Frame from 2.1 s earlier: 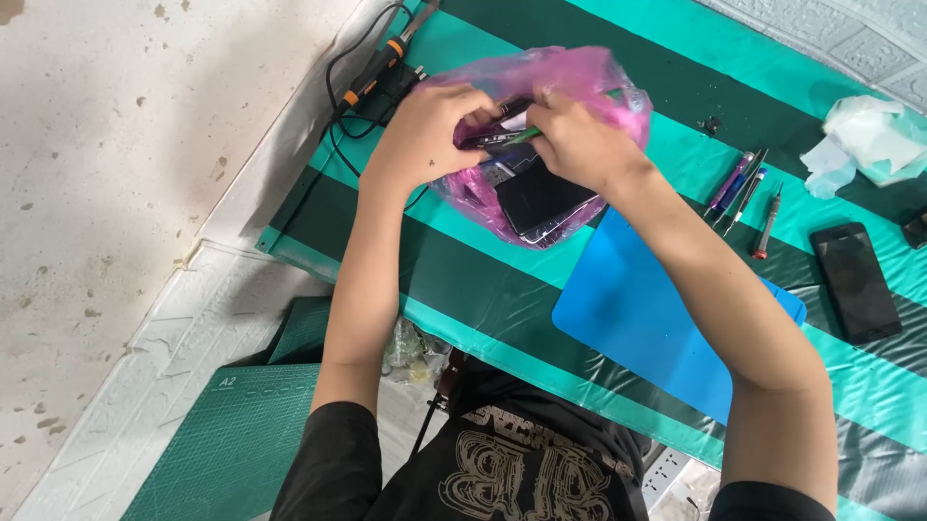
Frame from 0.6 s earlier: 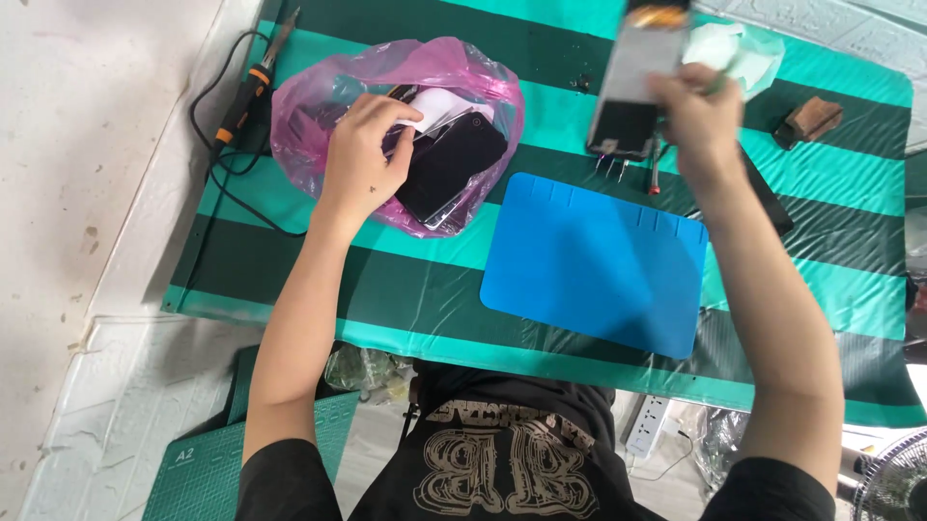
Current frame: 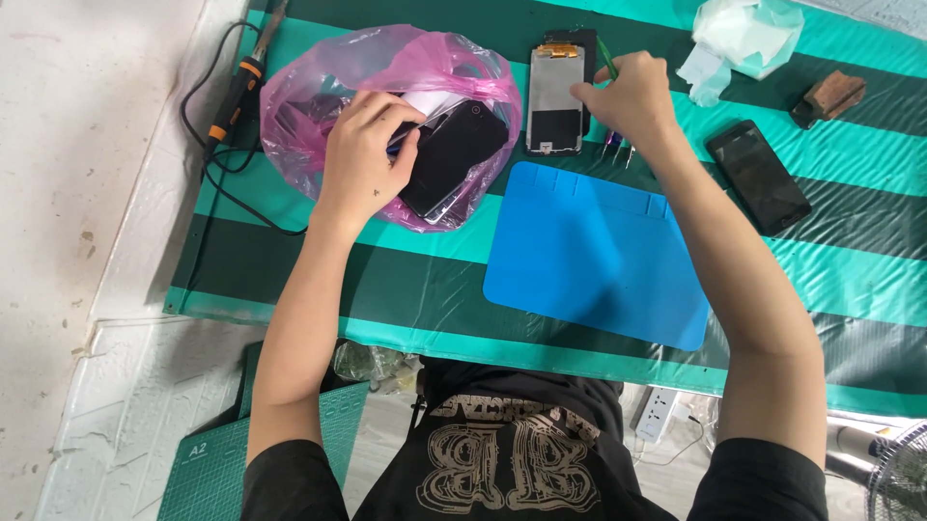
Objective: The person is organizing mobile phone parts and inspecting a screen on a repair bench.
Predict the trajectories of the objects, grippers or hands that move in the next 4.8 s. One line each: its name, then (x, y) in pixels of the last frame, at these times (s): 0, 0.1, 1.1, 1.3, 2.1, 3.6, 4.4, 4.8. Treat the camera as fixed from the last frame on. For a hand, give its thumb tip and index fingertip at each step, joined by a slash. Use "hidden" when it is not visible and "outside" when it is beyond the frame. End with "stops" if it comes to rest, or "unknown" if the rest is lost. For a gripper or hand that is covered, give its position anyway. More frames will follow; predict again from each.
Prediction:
pink plastic bag: (391, 124) (392, 123) (399, 127) (402, 127) (393, 121) (388, 112) (414, 130) (399, 128)
green pry stick: (607, 59) (615, 56) (693, 140) stops
bunch of small screwdrivers and yellow pry tools: hidden hidden hidden hidden hidden hidden (409, 105) (468, 285)
left hand: (415, 129)/(418, 123) (416, 129)/(419, 123) (364, 92)/(364, 87) (390, 88)/(371, 67) (384, 96)/(387, 81) (371, 64)/(379, 67) (385, 112)/(402, 111) (437, 296)/(430, 296)
right hand: (572, 84)/(602, 86) (585, 80)/(612, 86) (482, 175)/(484, 175) (445, 153)/(423, 143) (638, 275)/(619, 265) (701, 270)/(687, 269) stops

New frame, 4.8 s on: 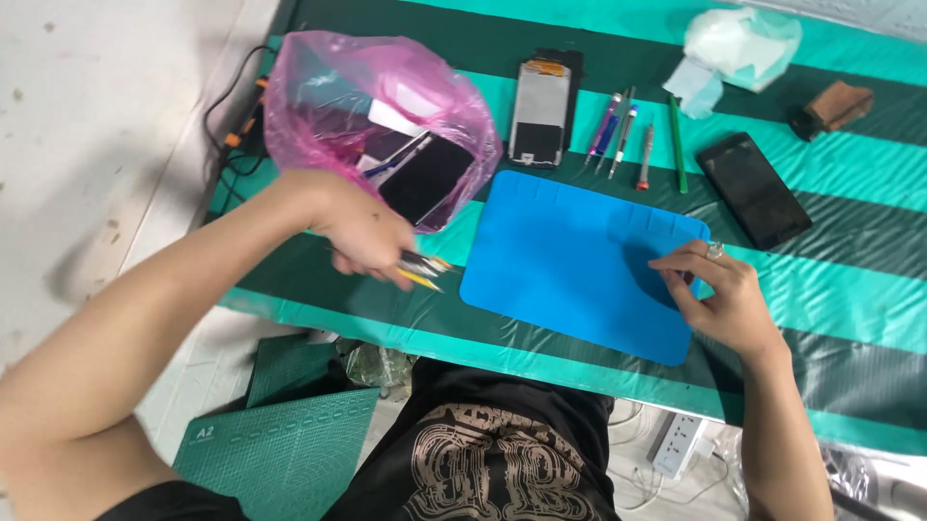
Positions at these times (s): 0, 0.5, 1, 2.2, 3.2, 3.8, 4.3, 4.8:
bunch of small screwdrivers and yellow pry tools: (420, 269) (635, 138) (644, 131) (641, 153) (633, 150) stops
left hand: (393, 279)/(384, 277) (648, 150)/(656, 152) (635, 135)/(631, 134) (633, 183)/(645, 139) (367, 173)/(376, 159) (355, 208)/(362, 164) (359, 206)/(361, 163) (384, 205)/(385, 202)
right hand: (664, 273)/(652, 267) (734, 230)/(725, 229) (744, 247)/(732, 238) (696, 143)/(690, 142) (433, 220)/(380, 179) (413, 151)/(389, 151) (416, 152)/(408, 156) (433, 153)/(429, 155)

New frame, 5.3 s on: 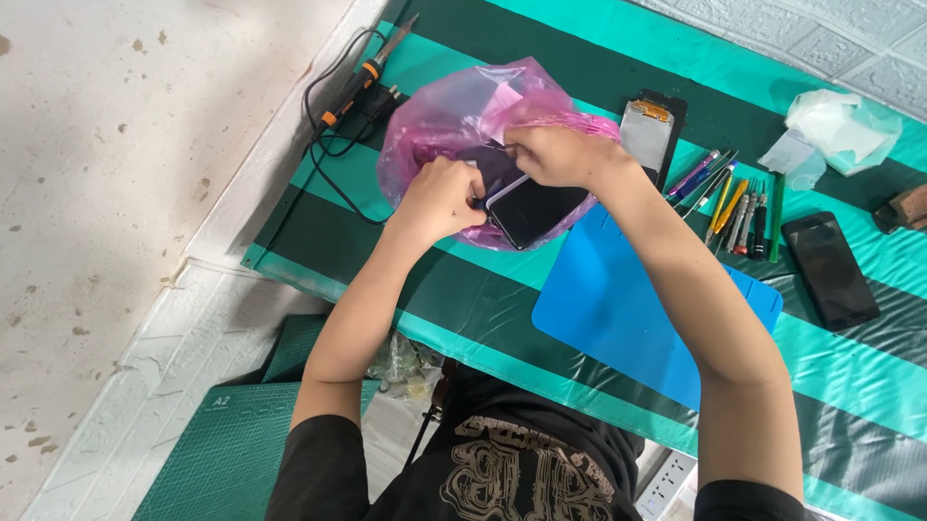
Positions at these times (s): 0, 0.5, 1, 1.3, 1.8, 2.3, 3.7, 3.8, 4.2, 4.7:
blue and silver craft knife and tweezers: (487, 168) (477, 156) (615, 302) (738, 240) (747, 221) (754, 207) stops
gold iPhone with black front: hidden hidden hidden hidden hidden hidden (594, 190) (620, 208) (918, 279) (896, 255)
stack of black phone and phone frame: (533, 207) (533, 207) (533, 207) (533, 207) (547, 208) (526, 189) (449, 170) (425, 210) (435, 265) (657, 231)
left hand: (483, 217)/(483, 201) (467, 177)/(475, 159) (596, 327)/(586, 268) (662, 282)/(645, 227) (540, 226)/(510, 193) (510, 171)/(503, 162) (428, 174)/(421, 155) (404, 209)/(391, 189) (402, 262)/(404, 234) (646, 220)/(651, 201)
right hand: (518, 162)/(517, 160) (530, 179)/(517, 181) (612, 285)/(588, 283) (733, 224)/(718, 229) (772, 192)/(799, 179) (590, 250)/(581, 243) (577, 188)/(538, 150) (614, 210)/(558, 173) (909, 270)/(888, 238) (868, 269)/(916, 255)

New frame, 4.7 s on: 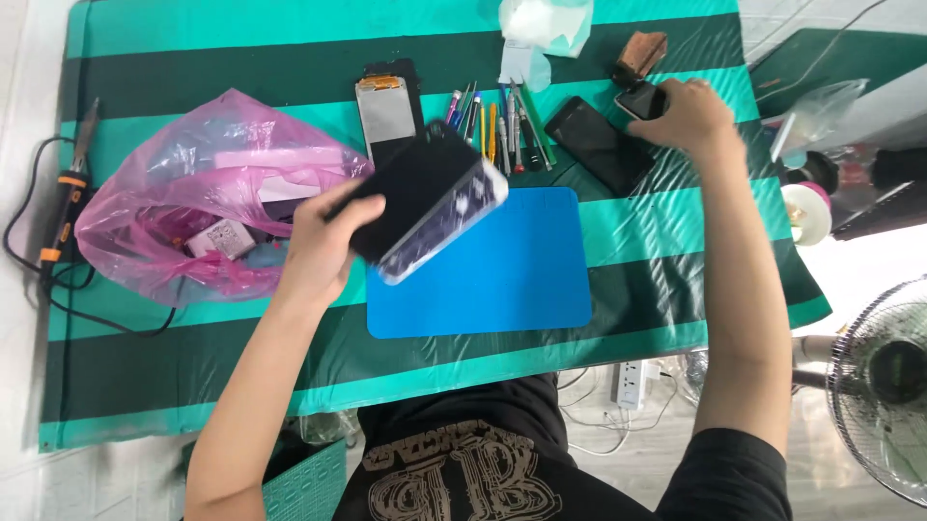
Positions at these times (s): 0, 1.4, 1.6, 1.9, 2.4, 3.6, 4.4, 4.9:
pink plastic bag: (220, 200) (220, 200) (220, 200) (228, 208) (252, 187) (258, 189) (248, 203) (265, 196)
gold iPhone with black front: (647, 104) (668, 122) (648, 128) (636, 151) stops
stack of black phone and phone frame: (420, 200) (466, 41) stops
small white phone battery: (222, 240) (222, 240) (222, 240) hidden hidden (224, 251) (197, 238) (210, 196)
white rectangular sheet: (290, 181) (290, 181) (290, 181) (290, 181) (290, 181) (269, 150) (252, 185) (286, 170)
left hand: (384, 203)/(389, 178) (440, 70)/(440, 38) (388, 151)/(398, 150) (205, 207)/(214, 223) (256, 265)/(235, 239) (227, 257)/(217, 241) (202, 251)/(203, 215) (227, 218)/(232, 225)
right hand: (632, 127)/(662, 96) (651, 144)/(683, 96) (622, 120)/(643, 72) (387, 258)/(356, 265) (337, 205)/(284, 166) (278, 154)/(284, 143) (302, 214)/(286, 206) (327, 192)/(327, 190)

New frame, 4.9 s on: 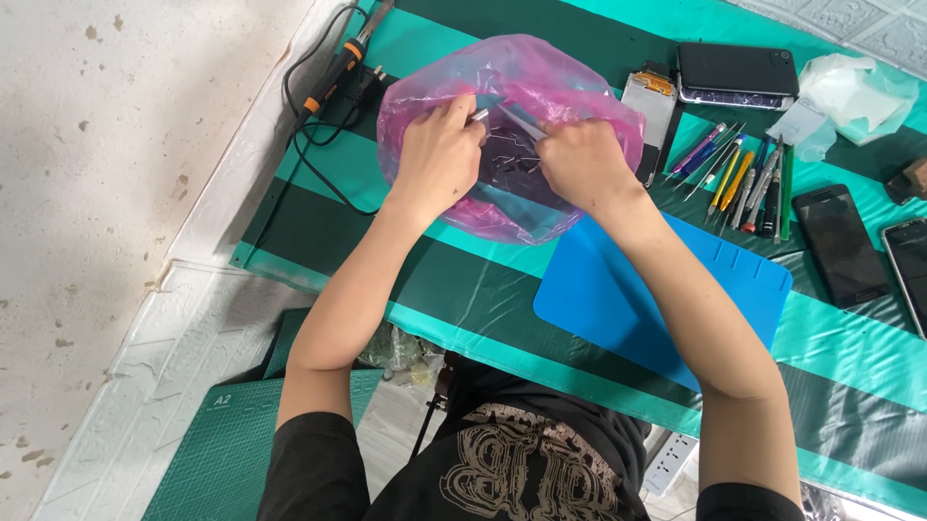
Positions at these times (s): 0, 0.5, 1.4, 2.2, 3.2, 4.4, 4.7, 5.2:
pink plastic bag: (507, 137) (516, 134) (528, 127) (537, 132) (532, 151) stops
small white phone battery: (477, 117) hidden hidden hidden (445, 190) (830, 152) (827, 158) (862, 172)
white rectangular sheet: (524, 122) (528, 120) (557, 104) (584, 153) outside outside outside outside
left hand: (474, 143)/(472, 150) (478, 140)/(492, 132) (495, 129)/(480, 120) (504, 147)/(500, 139) (487, 183)/(486, 191) (851, 159)/(926, 113) (848, 164)/(892, 123) (878, 189)/(924, 163)
right hand: (554, 160)/(554, 158) (556, 160)/(563, 152) (587, 137)/(580, 135) (572, 173)/(568, 155) outside outside outside outside

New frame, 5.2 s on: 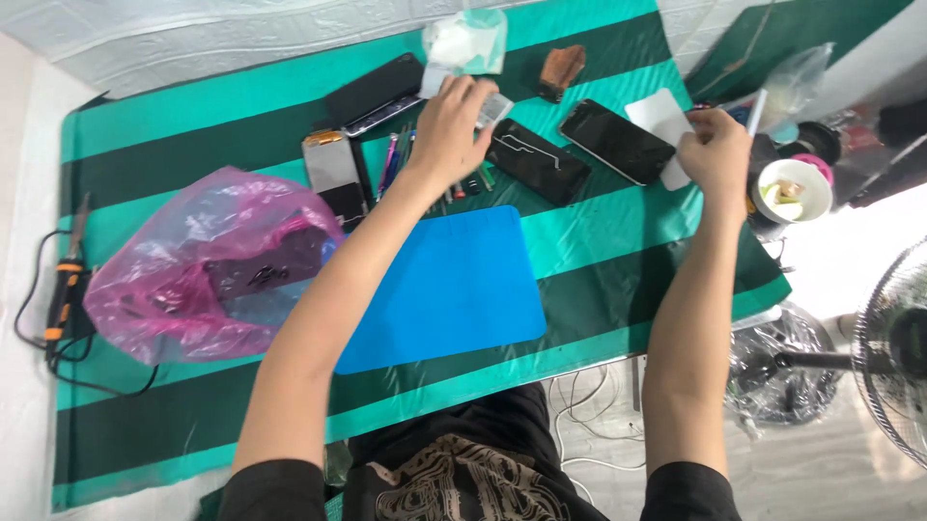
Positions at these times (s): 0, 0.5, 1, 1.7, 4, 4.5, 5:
thin white antenna cable: (529, 149) (529, 149) hidden hidden (556, 130) stops
left hand: (489, 124)/(491, 91) (364, 244)/(383, 224) (376, 276)/(387, 266) (393, 282)/(385, 254) unknown
right hand: (693, 136)/(688, 116) (542, 158)/(547, 135) (558, 130)/(555, 127) (543, 145)/(540, 140) (558, 140)/(560, 155) stops

